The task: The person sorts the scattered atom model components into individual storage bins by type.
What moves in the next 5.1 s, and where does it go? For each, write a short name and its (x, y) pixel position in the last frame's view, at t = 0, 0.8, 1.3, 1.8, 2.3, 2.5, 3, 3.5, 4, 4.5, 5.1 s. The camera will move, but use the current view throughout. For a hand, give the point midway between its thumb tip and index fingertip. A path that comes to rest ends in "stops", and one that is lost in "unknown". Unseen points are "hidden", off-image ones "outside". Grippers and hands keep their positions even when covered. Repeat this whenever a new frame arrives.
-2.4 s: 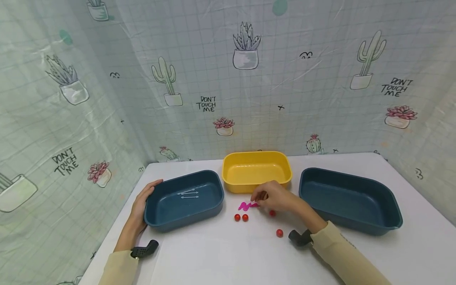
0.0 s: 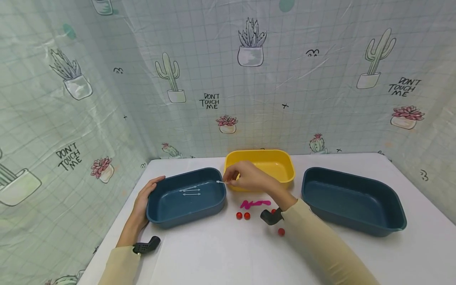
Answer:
white cotton swab: (222, 182) (205, 183) (200, 184) (197, 185) (194, 187) (191, 189) (189, 190) stops
right hand: (225, 183) (207, 183) (202, 184) (199, 185) (196, 186) (193, 188) (190, 190) (189, 193) stops

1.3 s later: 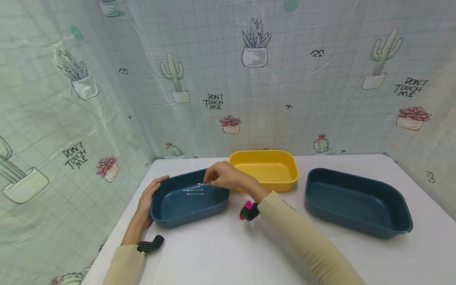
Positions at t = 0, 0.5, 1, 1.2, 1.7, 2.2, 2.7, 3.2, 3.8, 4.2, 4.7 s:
white cotton swab: (204, 184) (201, 185) (198, 187) (195, 189) (192, 190) (192, 192) (191, 193) (191, 191) (191, 192) (195, 193) (195, 193)
right hand: (205, 184) (203, 185) (200, 186) (196, 188) (194, 190) (193, 193) (192, 195) (193, 194) (193, 194) (192, 191) (194, 184)

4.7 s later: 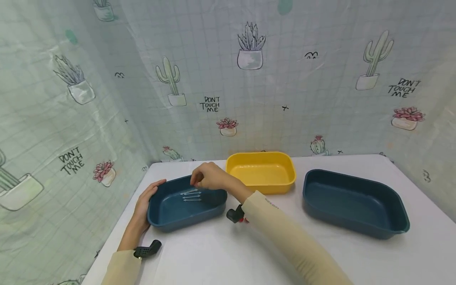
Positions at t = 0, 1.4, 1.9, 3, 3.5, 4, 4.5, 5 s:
left hand: (159, 183) (154, 172) (202, 175) (237, 187) (234, 180) (231, 174) stops
right hand: (192, 186) (262, 193) (270, 201) (265, 204) stops

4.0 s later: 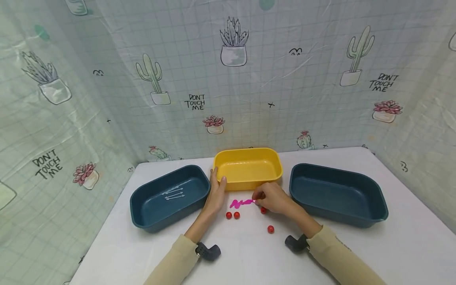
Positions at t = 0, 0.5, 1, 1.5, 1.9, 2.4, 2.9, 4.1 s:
small pink plastic piece: (254, 201) (254, 201) (254, 200) (255, 200) (254, 197) (253, 194) (243, 178) (231, 164)
right hand: (252, 202) (252, 203) (253, 202) (253, 201) (251, 199) (246, 191) (239, 174) (227, 160)

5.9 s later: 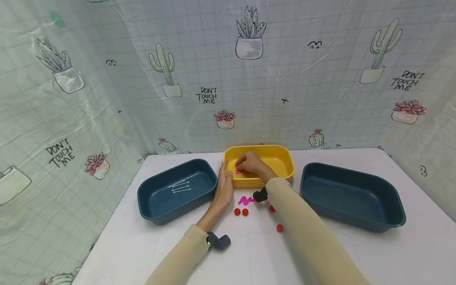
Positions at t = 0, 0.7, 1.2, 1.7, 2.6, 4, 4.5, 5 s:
right hand: (234, 167) (235, 167) (235, 166) (239, 161) (251, 195) (251, 202) stops

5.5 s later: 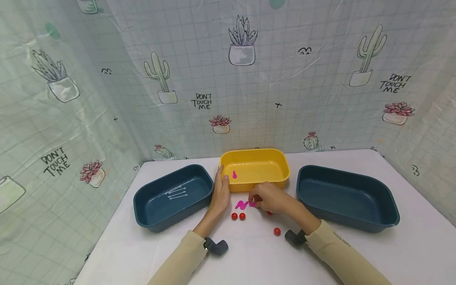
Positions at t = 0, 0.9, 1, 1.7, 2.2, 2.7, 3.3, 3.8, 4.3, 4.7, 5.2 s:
small pink plastic piece: (252, 204) (252, 204) (252, 203) (252, 199) (252, 195) (251, 189) (245, 172) (246, 167) (244, 169) (243, 173) (243, 175)
right hand: (250, 207) (249, 207) (248, 206) (248, 202) (248, 197) (248, 190) (242, 172) (241, 163) (240, 165) (240, 169) (240, 171)

